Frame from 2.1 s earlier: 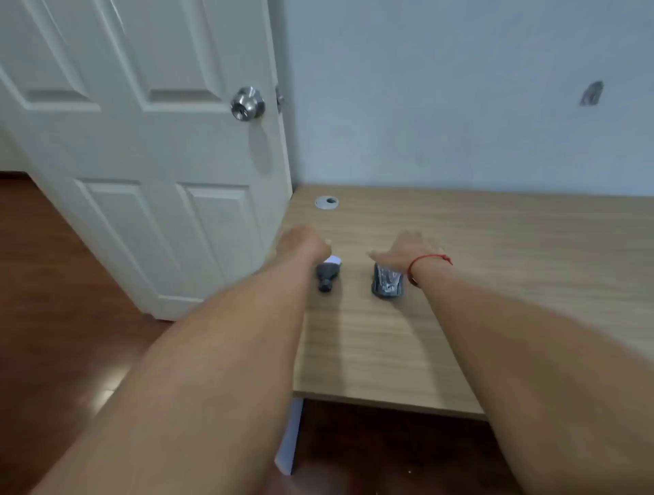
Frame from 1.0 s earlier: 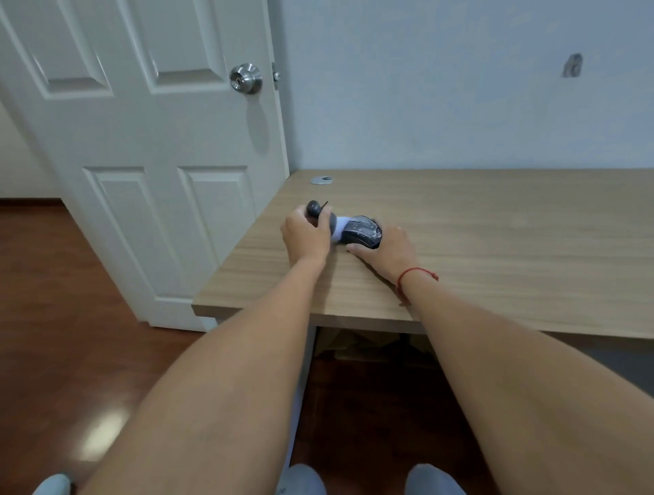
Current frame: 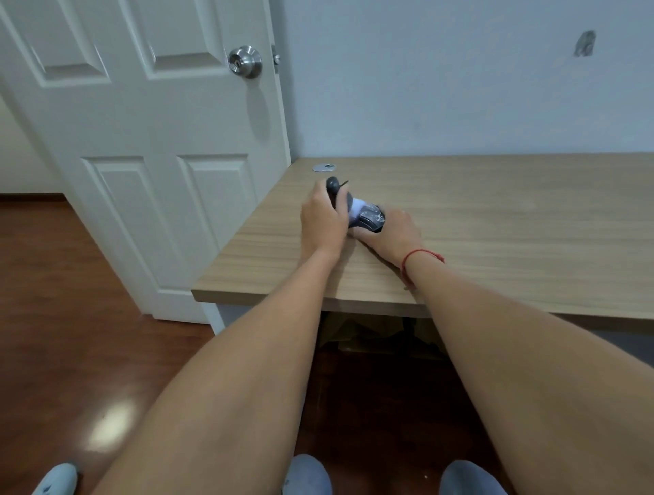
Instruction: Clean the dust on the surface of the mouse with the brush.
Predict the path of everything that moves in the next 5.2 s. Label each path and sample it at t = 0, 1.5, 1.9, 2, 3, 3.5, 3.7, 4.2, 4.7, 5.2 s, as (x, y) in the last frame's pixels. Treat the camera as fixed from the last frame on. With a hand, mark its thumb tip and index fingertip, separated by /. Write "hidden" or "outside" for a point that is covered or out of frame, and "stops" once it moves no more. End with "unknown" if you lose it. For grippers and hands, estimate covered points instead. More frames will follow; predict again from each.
left hand: (340, 185)/(332, 190) (335, 182)/(326, 188) (347, 185)/(341, 189) (336, 190)/(329, 198) (350, 186)/(343, 187) (333, 190)/(330, 205) (334, 191)/(330, 212) (336, 182)/(336, 191) (332, 188)/(329, 199) (335, 185)/(332, 194)
right hand: (348, 229)/(369, 219) (349, 225)/(372, 223) (355, 224)/(375, 227) (353, 222)/(374, 224) (361, 219)/(373, 230) (362, 220)/(374, 234) (363, 219)/(373, 233) (362, 220)/(370, 232) (353, 226)/(363, 228) (357, 227)/(366, 229)

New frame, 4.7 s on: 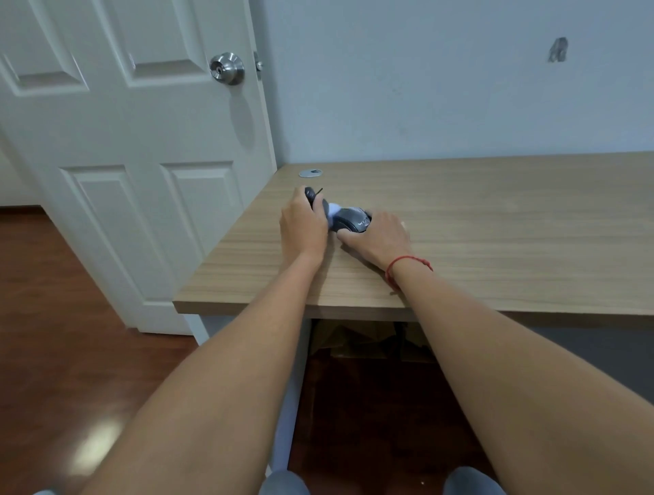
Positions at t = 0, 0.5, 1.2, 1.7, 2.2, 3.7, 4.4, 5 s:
dark-handled brush with white bristles: (323, 207) (332, 205) (317, 208) (331, 196) (325, 196) (333, 201) (343, 200) (343, 205)
left hand: (317, 193)/(315, 204) (320, 189)/(318, 199) (308, 192)/(307, 203) (321, 186)/(316, 188) (313, 187)/(310, 192) (326, 186)/(319, 176) (335, 188)/(332, 183) (338, 194)/(331, 203)
right hand: (340, 231)/(350, 233) (343, 232)/(352, 233) (340, 236)/(344, 214) (338, 236)/(344, 216) (338, 237)/(344, 210) (337, 233)/(350, 219) (339, 225)/(355, 227) (340, 226)/(372, 230)

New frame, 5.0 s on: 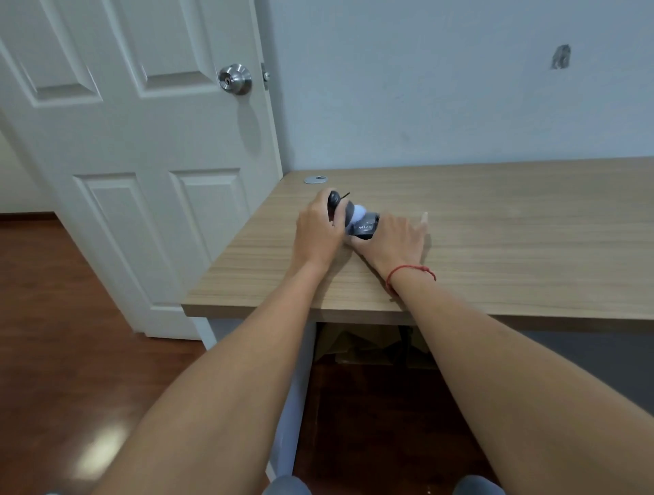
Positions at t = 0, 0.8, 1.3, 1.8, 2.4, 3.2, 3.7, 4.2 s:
dark-handled brush with white bristles: (347, 210) (330, 211) (340, 211) (329, 206) (335, 204) (354, 207) (354, 219) (353, 220)
black computer mouse: (365, 226) (358, 229) (367, 227) (362, 227) (367, 220) (377, 222) stops
left hand: (342, 199)/(336, 209) (321, 195)/(319, 201) (330, 194)/(325, 189) (320, 191)/(312, 187) (330, 193)/(325, 194) (347, 197)/(342, 203) (346, 202)/(337, 222) (346, 200)/(334, 222)
right hand: (345, 231)/(377, 236) (363, 218)/(361, 216) (358, 225)/(372, 214) (356, 233)/(373, 223) (355, 244)/(379, 213) (353, 241)/(376, 213) (379, 214)/(382, 223) (383, 215)/(381, 221)

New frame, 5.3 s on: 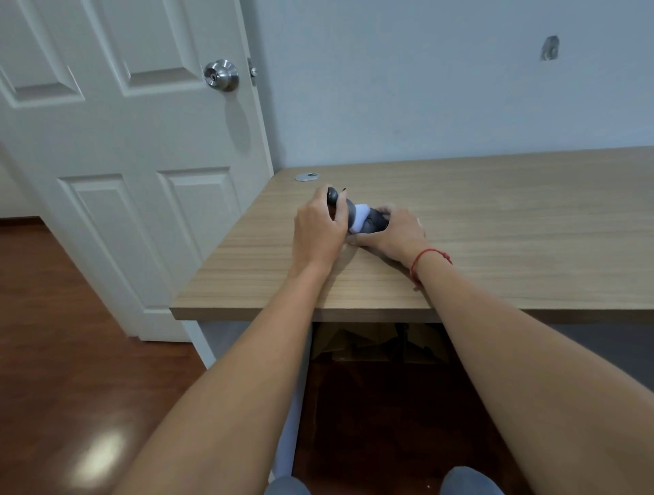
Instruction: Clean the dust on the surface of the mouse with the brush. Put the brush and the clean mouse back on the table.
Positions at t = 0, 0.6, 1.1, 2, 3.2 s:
dark-handled brush with white bristles: (348, 212) (330, 201) (329, 211) (323, 212) (327, 202)
black computer mouse: (372, 220) (362, 221) (365, 224) (365, 225) (369, 205)
left hand: (339, 193)/(333, 210) (321, 187)/(321, 198) (319, 194)/(317, 206) (318, 223)/(327, 215) (332, 217)/(331, 221)
right hand: (343, 237)/(368, 216) (354, 240)/(362, 217) (363, 236)/(362, 216) (376, 207)/(388, 203) (356, 203)/(366, 208)

